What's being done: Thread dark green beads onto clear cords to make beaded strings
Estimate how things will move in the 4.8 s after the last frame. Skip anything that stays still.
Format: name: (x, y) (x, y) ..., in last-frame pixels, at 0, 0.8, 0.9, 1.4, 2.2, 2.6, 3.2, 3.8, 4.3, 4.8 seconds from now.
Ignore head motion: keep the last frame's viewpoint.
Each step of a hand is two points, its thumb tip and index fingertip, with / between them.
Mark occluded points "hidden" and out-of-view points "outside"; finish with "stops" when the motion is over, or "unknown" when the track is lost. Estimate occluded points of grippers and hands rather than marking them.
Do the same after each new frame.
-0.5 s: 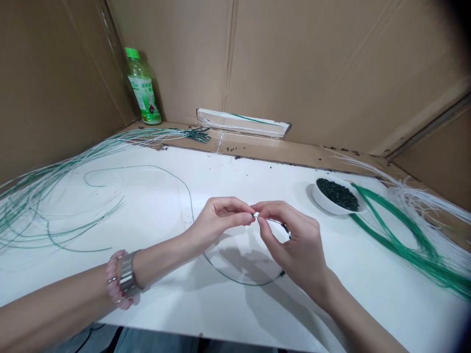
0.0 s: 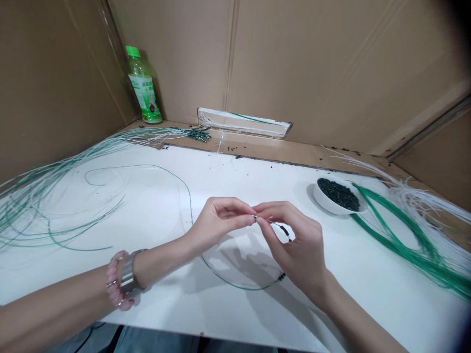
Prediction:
thin green cord with dark beads: (212, 270) (192, 290) (192, 291) (187, 296) (186, 297) (186, 298) (182, 297) (185, 302) (188, 293) (216, 257)
left hand: (256, 220)/(256, 217) (254, 215)/(254, 215) (254, 215)/(254, 216) (253, 216)/(255, 216) (254, 216)/(255, 217) (253, 216)/(255, 218) (251, 215)/(252, 216) (251, 209)/(249, 212) (257, 201)/(253, 204) (295, 166)/(288, 168)
right hand: (261, 220)/(258, 223) (268, 216)/(263, 223) (268, 216)/(263, 224) (266, 218)/(261, 224) (266, 217)/(263, 225) (266, 217)/(262, 226) (260, 217)/(255, 221) (257, 215)/(254, 217) (261, 204)/(258, 206) (306, 177)/(303, 179)

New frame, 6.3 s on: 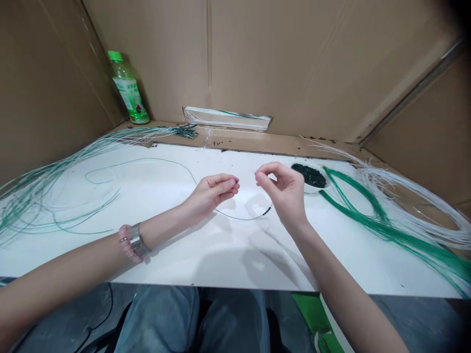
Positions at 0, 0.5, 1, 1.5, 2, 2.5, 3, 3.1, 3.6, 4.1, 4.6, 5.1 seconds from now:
thin green cord with dark beads: (224, 215) (220, 212) (220, 212) (220, 213) (220, 214) (219, 213) (220, 215) (220, 215) (221, 216) (221, 215) (217, 216) (211, 227)
left hand: (239, 183)/(237, 183) (235, 185)/(234, 188) (234, 186)/(235, 188) (233, 186)/(235, 189) (234, 186)/(235, 189) (235, 189)/(238, 189) (236, 190)/(236, 190) (236, 191)/(236, 190) (236, 191)/(237, 192) (235, 191)/(237, 193) (233, 189)/(234, 192) (229, 179)/(225, 181)
right hand: (259, 175)/(259, 178) (244, 191)/(243, 196) (243, 191)/(242, 196) (244, 191)/(243, 196) (243, 192)/(241, 196) (241, 191)/(240, 197) (243, 191)/(241, 198) (244, 191)/(241, 198) (243, 191)/(241, 198) (242, 192)/(239, 198) (238, 191)/(238, 190) (247, 188)/(245, 191)

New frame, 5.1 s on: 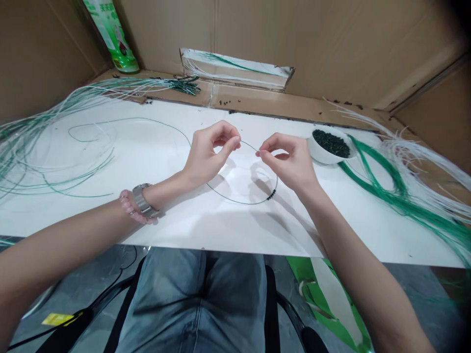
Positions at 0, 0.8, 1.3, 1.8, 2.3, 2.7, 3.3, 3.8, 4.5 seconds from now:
thin green cord with dark beads: (221, 195) (221, 217) (200, 200) (218, 215) (233, 222) (207, 208) (209, 210) (208, 213) (207, 217)
left hand: (244, 140)/(238, 144) (221, 208)/(217, 205) (237, 215)/(234, 217) (211, 211)/(207, 214) (228, 222)/(226, 215) (250, 170)/(251, 174) (262, 168)/(261, 170) (267, 160)/(267, 165) (266, 153)/(266, 159)
right hand: (263, 154)/(260, 157) (308, 175)/(305, 174) (249, 218)/(245, 219) (256, 213)/(251, 216) (292, 183)/(286, 181) (265, 174)/(268, 174) (272, 173)/(267, 174) (272, 171)/(269, 173) (268, 172)/(267, 175)

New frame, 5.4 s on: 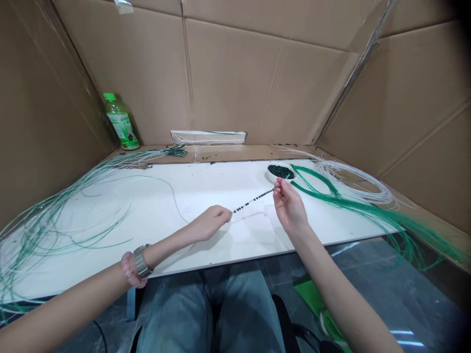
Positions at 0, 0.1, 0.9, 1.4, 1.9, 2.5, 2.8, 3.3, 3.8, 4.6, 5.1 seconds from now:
thin green cord with dark beads: (235, 211) (233, 210) (236, 218) (226, 226) (228, 226) (226, 226) (227, 227) (225, 225) (227, 227) (194, 230) (199, 227)
left hand: (230, 218)/(221, 222) (229, 216)/(213, 218) (226, 222)/(214, 235) (222, 225)/(217, 237) (224, 225)/(217, 237) (224, 226)/(218, 237) (224, 226)/(218, 236) (221, 226)/(218, 235) (221, 225)/(214, 237) (255, 216)/(248, 231) (245, 196)/(238, 210)
right hand: (281, 181)/(278, 181) (284, 188)/(282, 188) (279, 217)/(277, 215) (270, 225)/(269, 223) (244, 229)/(241, 232) (232, 230)/(230, 231) (240, 229)/(238, 230) (230, 227)/(229, 230) (265, 220)/(258, 217) (261, 215)/(258, 220) (249, 197)/(244, 197)

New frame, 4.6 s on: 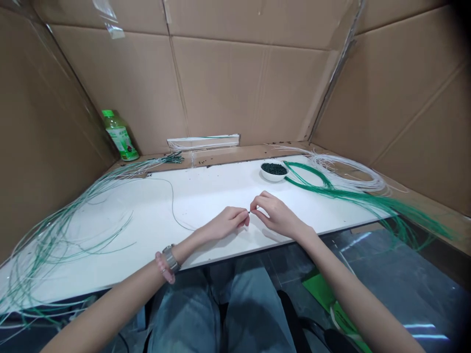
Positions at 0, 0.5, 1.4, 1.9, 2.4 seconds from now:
thin green cord with dark beads: (193, 229) (197, 226) (191, 218) stops
left hand: (249, 211)/(244, 226) (238, 194)/(233, 208) (236, 195)/(228, 208) (234, 195)/(230, 210) (233, 190)/(230, 206)
right hand: (255, 210)/(253, 215) (242, 194)/(238, 195) (238, 199)/(237, 199) (232, 195)/(228, 195) (233, 190)/(228, 190)

